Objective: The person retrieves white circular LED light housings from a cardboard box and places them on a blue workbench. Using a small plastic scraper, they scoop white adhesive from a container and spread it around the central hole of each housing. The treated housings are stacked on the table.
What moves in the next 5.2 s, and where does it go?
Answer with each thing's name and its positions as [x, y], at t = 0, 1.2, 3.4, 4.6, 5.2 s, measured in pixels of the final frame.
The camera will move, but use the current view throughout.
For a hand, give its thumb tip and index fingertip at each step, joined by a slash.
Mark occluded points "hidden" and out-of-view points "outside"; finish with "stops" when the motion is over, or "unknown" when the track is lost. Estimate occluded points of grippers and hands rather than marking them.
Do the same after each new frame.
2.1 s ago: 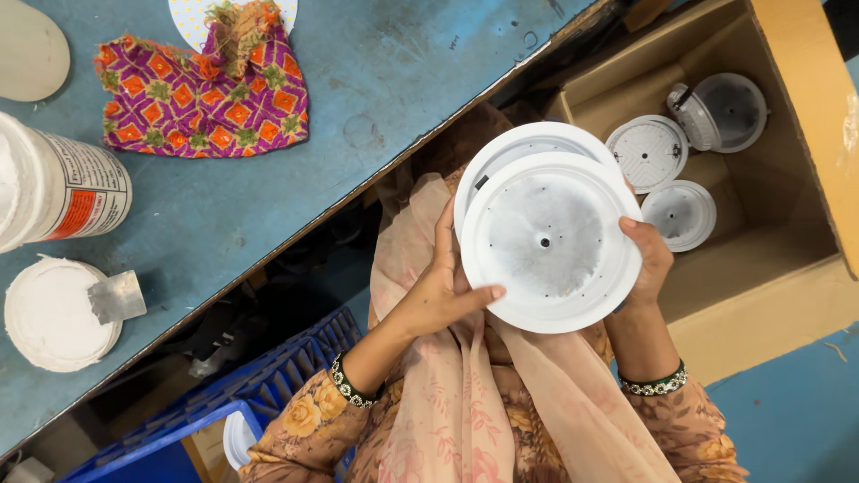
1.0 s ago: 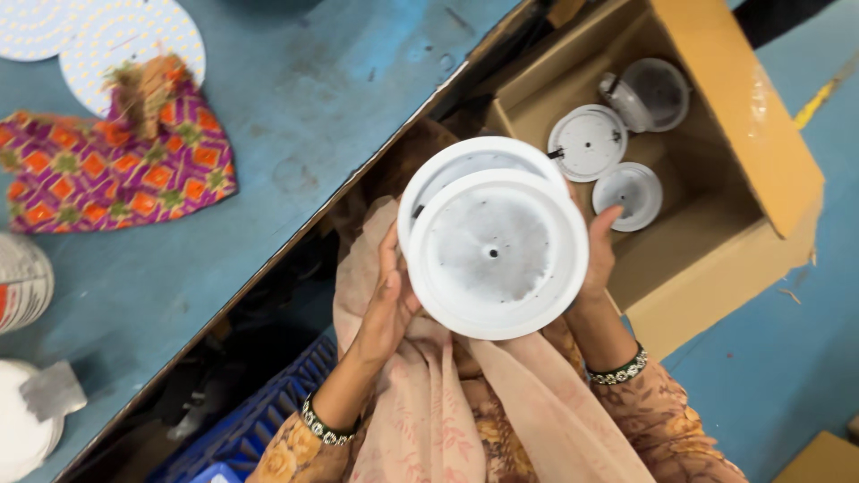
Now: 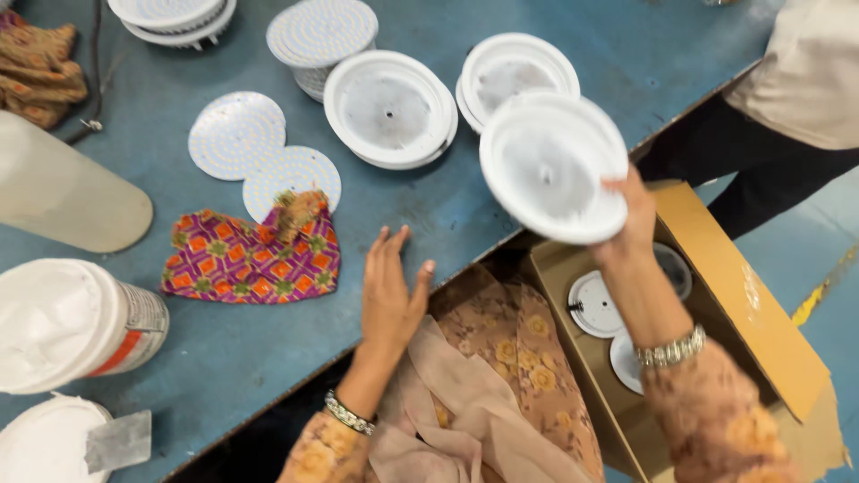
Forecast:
pair of stacked white round LED housings: [553, 169] [463, 93] [437, 96] stops
white round LED housing with brown stain: [645, 257] [645, 257] [657, 240] [527, 332] [533, 324]
white ribbed LED housing with black clips: [599, 303] [599, 303] [599, 303] [599, 303] [564, 294]
right hand: [607, 183]/[602, 153] [514, 85]/[568, 99] [656, 250]/[679, 246] [617, 286]/[599, 288] [591, 295]/[588, 303]

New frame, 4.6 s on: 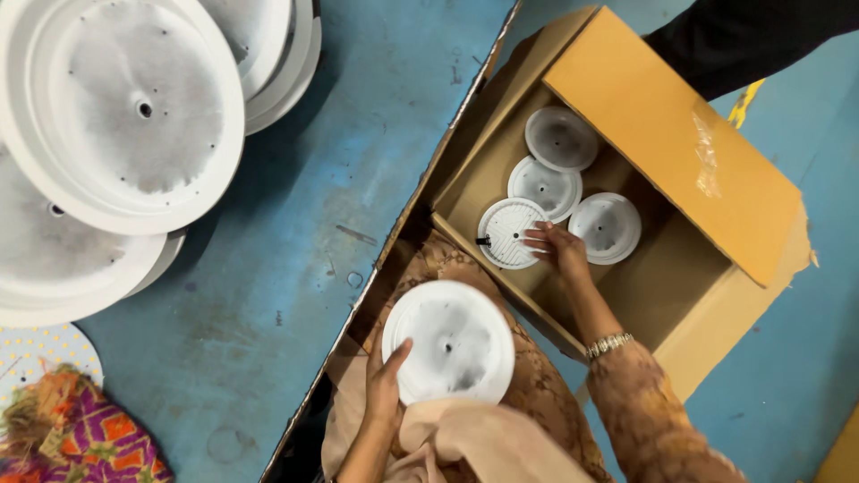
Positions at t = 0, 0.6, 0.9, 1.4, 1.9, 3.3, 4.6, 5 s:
white round LED housing with brown stain: [448, 346] [464, 318] [460, 311] [479, 305] [467, 363] [445, 376] [452, 357] [424, 344]
white ribbed LED housing with black clips: [513, 233] [505, 226] [497, 223] [534, 265] [595, 338] [439, 449] [435, 460] [403, 454]
left hand: [409, 339]/[400, 314] [422, 329]/[412, 309] [423, 325]/[408, 300] [394, 356]/[400, 315] [351, 439]/[360, 376] [346, 443]/[375, 398] outside/[331, 415] outside/[310, 411]
right hand: [551, 230]/[533, 234] [531, 227]/[533, 231] [514, 230]/[515, 226] [577, 284]/[578, 272] [603, 361]/[610, 356] outside/[517, 414] [537, 467]/[524, 388] outside/[481, 401]

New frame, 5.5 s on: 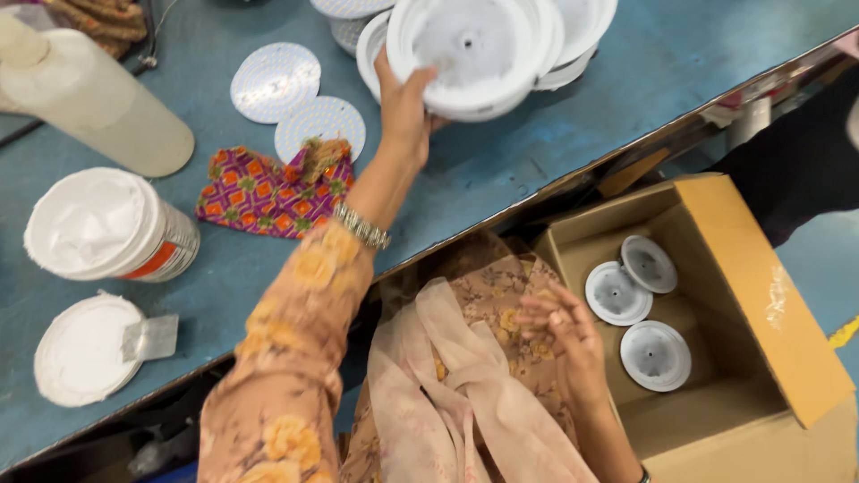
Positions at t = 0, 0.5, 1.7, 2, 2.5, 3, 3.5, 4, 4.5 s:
white round LED housing with brown stain: [468, 43] [475, 29] [393, 84] stops
white ribbed LED housing with black clips: [470, 70] [486, 50] hidden hidden hidden hidden hidden [439, 97] [439, 97]
white round LED housing with grey center: [648, 263] [648, 263] [648, 263] [648, 263] [651, 160] [642, 192] [641, 168] [699, 199] [745, 337]
white round LED housing with dark smudge: [617, 293] [617, 293] [617, 293] [617, 293] [617, 293] [637, 203] [630, 177] [671, 215] [646, 249]
left hand: [431, 78]/[399, 44] [444, 44]/[399, 14] unknown
right hand: [556, 315]/[550, 283] [558, 302]/[549, 283] [633, 289]/[625, 285] [642, 256]/[630, 258] [652, 234]/[650, 233] [630, 269]/[639, 274] [626, 245]/[616, 245] [640, 298]/[641, 286] [645, 358]/[645, 337]

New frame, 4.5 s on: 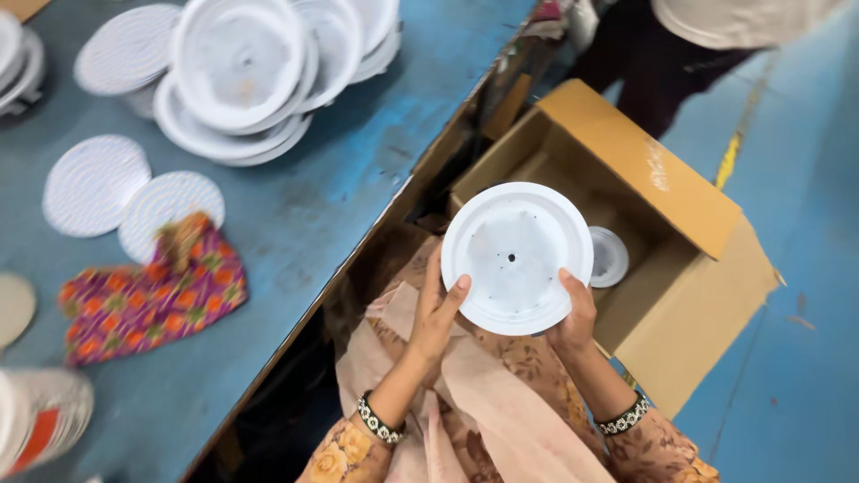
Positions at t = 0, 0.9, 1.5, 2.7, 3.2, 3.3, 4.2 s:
white round LED housing with grey center: [517, 258] [459, 280] [477, 251] [434, 296] [353, 316] [364, 313] [425, 301]
white round LED housing with dark smudge: [514, 211] [458, 289] [476, 261] [494, 271] [515, 260] [513, 261] [431, 293]
left hand: [461, 275]/[452, 235] [358, 315]/[388, 275] [445, 329]/[405, 286] [373, 316]/[394, 291] [302, 344]/[321, 315] [312, 339]/[331, 314] [397, 324]/[387, 302]
right hand: [553, 278]/[549, 258] [541, 283]/[506, 258] [521, 292]/[516, 268] [547, 296]/[515, 270] [609, 277]/[565, 241] [606, 275]/[561, 239] [470, 296]/[497, 238]

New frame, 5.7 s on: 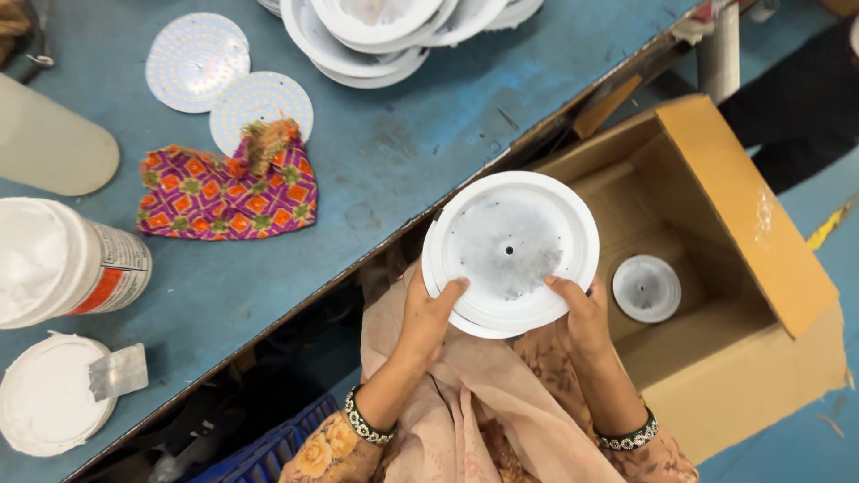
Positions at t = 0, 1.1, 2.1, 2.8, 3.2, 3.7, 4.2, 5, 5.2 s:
white round LED housing with grey center: [499, 268] [471, 97] hidden hidden hidden hidden hidden hidden hidden
white round LED housing with dark smudge: [510, 251] [469, 70] [491, 38] stops
white round LED housing with pale center: [646, 288] [646, 288] [646, 288] [646, 288] [646, 288] [601, 285] [593, 294] [589, 256] [598, 210]
left hand: [464, 282]/[452, 242] [413, 14]/outside [498, 99]/[459, 51] [527, 130]/[569, 114] [539, 137]/[574, 115] [537, 135]/[569, 113] [543, 134]/[573, 111] [540, 139]/[569, 110] [560, 147]/[575, 103]
right hand: [553, 280]/[551, 253] [508, 46]/outside [585, 102]/[597, 89] [577, 289]/[594, 282] [577, 281]/[595, 274] [571, 287]/[580, 279] [560, 282]/[566, 281] [595, 251]/[593, 250] [606, 235]/[606, 226]

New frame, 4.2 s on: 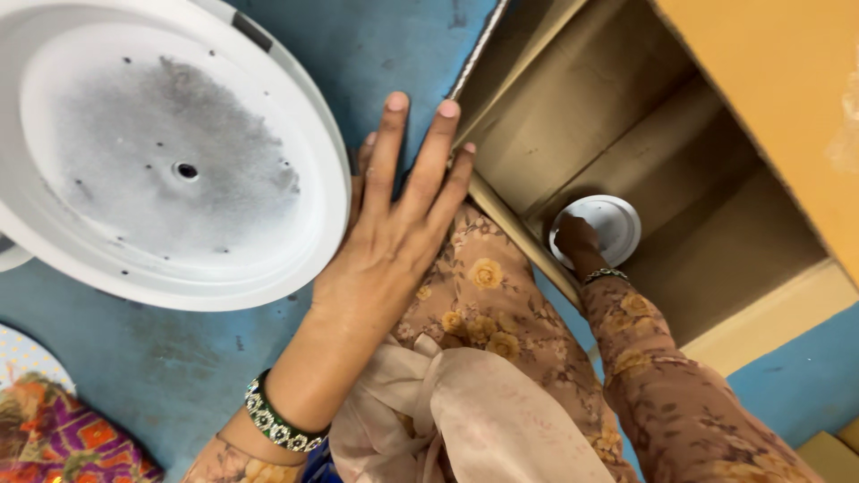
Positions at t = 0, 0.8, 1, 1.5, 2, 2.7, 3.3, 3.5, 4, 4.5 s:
white round LED housing with pale center: [597, 232] [581, 201] [575, 180] outside outside [407, 456] outside outside outside [156, 398]
left hand: [419, 199]/[461, 142] [422, 200]/[454, 139] [456, 212]/[459, 129] [394, 457]/[387, 365] outside/[344, 433] outside outside outside outside outside
right hand: [552, 231]/[560, 224] [586, 202]/[585, 198] [587, 226]/[587, 211] outside [563, 412]/[473, 380] outside/[489, 400] outside outside outside/[107, 457] [140, 385]/[139, 344]

